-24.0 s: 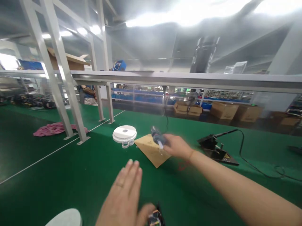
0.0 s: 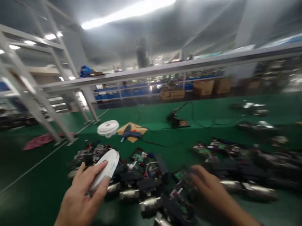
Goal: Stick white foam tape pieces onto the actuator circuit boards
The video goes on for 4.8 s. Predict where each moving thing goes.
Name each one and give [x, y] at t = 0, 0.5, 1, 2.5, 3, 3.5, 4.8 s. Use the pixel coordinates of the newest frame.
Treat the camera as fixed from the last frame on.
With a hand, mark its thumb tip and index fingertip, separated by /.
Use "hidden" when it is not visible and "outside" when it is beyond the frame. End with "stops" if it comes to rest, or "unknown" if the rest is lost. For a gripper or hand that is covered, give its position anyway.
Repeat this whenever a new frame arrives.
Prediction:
white foam tape roll: [105, 169] [170, 161] [168, 161] [149, 154] [128, 166] [92, 187] hidden
small blue battery: hidden [196, 174] [194, 172] [197, 168] [192, 168] [194, 170] [195, 195]
left hand: [105, 181]/[109, 164] [181, 170]/[186, 162] [182, 169]/[185, 161] [168, 169]/[165, 150] unknown

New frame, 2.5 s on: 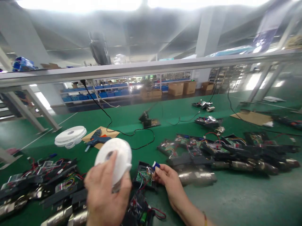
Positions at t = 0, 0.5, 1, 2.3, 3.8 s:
white foam tape roll: [113, 160] [79, 182] outside hidden hidden
small blue battery: [156, 166] [152, 167] [153, 169] [154, 194] [153, 187]
right hand: [155, 165]/[153, 170] [151, 169]/[149, 168] [153, 172]/[151, 171] [157, 189]/[153, 195] [159, 183]/[157, 187]

